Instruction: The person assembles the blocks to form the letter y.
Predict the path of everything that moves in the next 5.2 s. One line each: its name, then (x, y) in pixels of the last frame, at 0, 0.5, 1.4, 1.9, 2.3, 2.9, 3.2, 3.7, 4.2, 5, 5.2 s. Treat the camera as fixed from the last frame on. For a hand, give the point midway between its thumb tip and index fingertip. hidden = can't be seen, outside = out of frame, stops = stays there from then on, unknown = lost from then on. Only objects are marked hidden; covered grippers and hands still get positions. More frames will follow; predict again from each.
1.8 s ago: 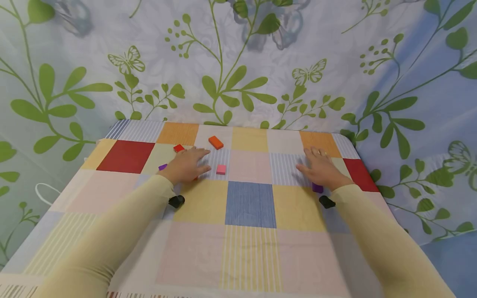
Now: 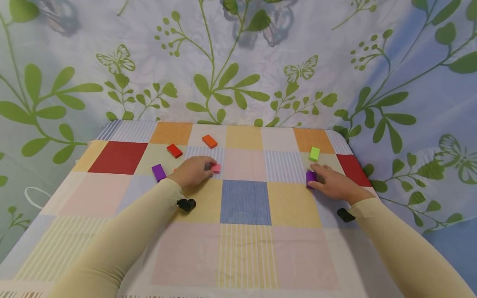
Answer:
small pink square block: (215, 169) (216, 169) (236, 169) stops
purple rectangular block: (311, 180) (311, 179) (311, 179) (312, 179) (312, 180) (312, 179) (312, 179) (311, 179) (307, 174) (282, 161) (276, 158)
left hand: (217, 169) (218, 169) (239, 170) stops
right hand: (313, 176) (313, 179) (313, 179) (313, 179) (315, 182) (316, 181) (317, 181) (316, 180) (313, 175) (287, 161) (282, 159)

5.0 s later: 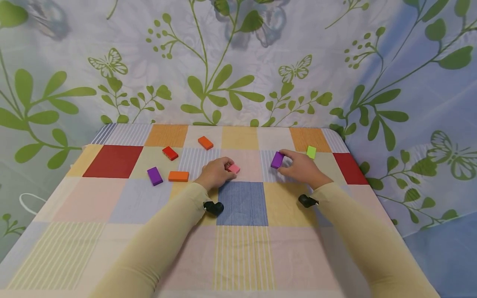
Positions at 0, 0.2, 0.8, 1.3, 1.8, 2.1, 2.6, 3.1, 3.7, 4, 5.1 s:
purple rectangular block: (277, 161) (272, 158) (260, 156) (252, 158) (245, 159) (244, 161) stops
right hand: (283, 161) (278, 159) (265, 157) (256, 159) (250, 160) (248, 162) (248, 163) (248, 163) (248, 163) (248, 163) (281, 151)

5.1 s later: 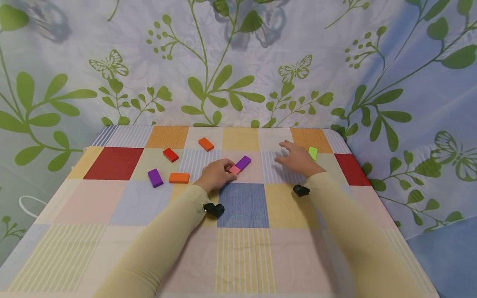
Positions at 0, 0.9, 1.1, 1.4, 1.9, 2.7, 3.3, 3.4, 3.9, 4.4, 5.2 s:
right hand: (282, 151) (317, 155) stops

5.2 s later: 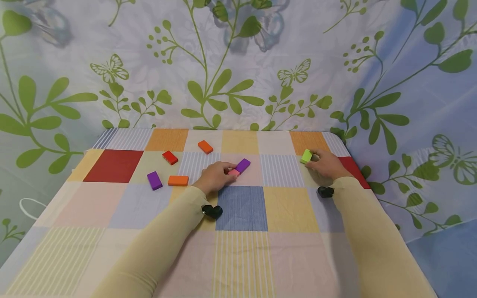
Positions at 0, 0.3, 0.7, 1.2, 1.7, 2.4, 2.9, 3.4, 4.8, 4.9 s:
lime green rectangular block: (306, 156) (299, 153) (292, 152) (281, 149) (268, 150) (258, 152) (255, 154) (252, 155) stops
right hand: (312, 158) (305, 155) (298, 153) (287, 151) (275, 151) (263, 155) (261, 156) stops

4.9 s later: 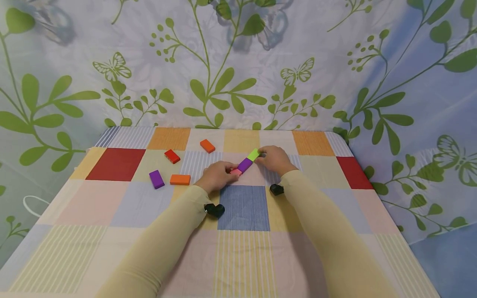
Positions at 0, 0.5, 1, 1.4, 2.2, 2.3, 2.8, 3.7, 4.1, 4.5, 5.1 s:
left hand: (242, 171) (242, 171) (242, 171) (242, 171) (242, 171) (242, 171) (239, 170) (199, 169) (188, 174) (184, 179) (183, 180)
right hand: (261, 156) (262, 155) (256, 159) (253, 163) (250, 169) (250, 169) (250, 169) (248, 173) (248, 173) unknown

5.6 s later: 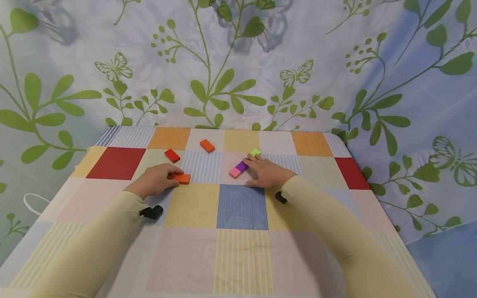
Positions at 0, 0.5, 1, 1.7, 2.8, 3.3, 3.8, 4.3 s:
orange rectangular block: (181, 179) (185, 176) (193, 171) (207, 167) (222, 167) stops
left hand: (183, 179) (188, 177) (195, 172) (210, 168) (225, 167) stops

